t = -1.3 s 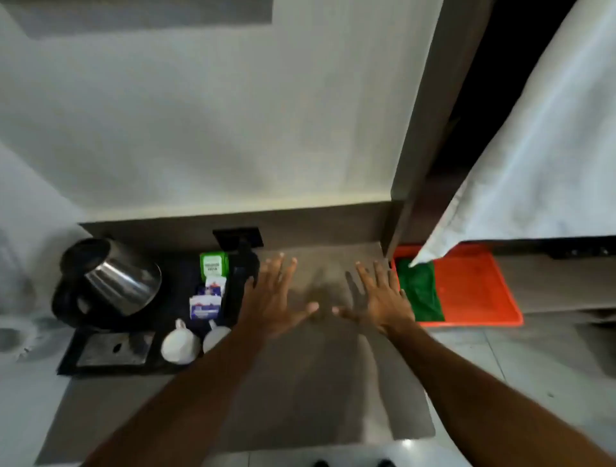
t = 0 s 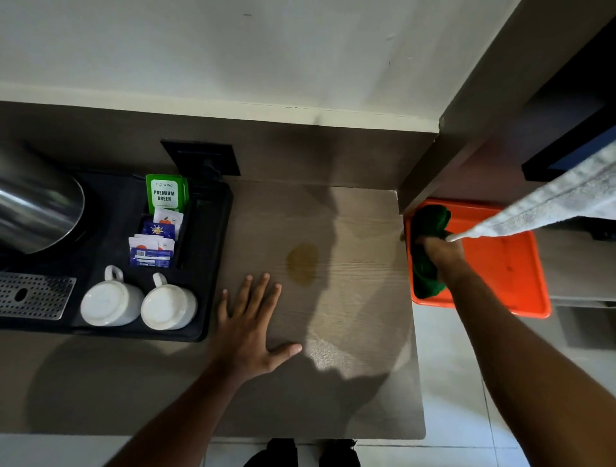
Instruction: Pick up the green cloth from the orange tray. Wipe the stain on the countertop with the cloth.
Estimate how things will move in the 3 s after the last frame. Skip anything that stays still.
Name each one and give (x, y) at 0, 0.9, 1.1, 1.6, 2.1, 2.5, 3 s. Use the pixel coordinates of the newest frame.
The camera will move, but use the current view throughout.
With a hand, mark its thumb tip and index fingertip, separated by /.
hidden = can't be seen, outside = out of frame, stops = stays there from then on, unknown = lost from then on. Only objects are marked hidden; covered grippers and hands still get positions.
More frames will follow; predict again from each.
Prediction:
green cloth: (427, 250) (336, 248) (308, 248) (333, 260) (369, 304) (353, 359) (361, 400)
left hand: (299, 345)/(277, 285) (298, 346)/(275, 285) (298, 347)/(274, 286) (294, 354)/(268, 293) (288, 364)/(257, 302) (286, 361)/(259, 302) (306, 337)/(280, 284)
right hand: (417, 242)/(425, 240) (312, 238)/(319, 221) (283, 252)/(281, 230) (311, 270)/(307, 247) (346, 318)/(337, 291) (327, 375)/(321, 340) (360, 378)/(340, 345)

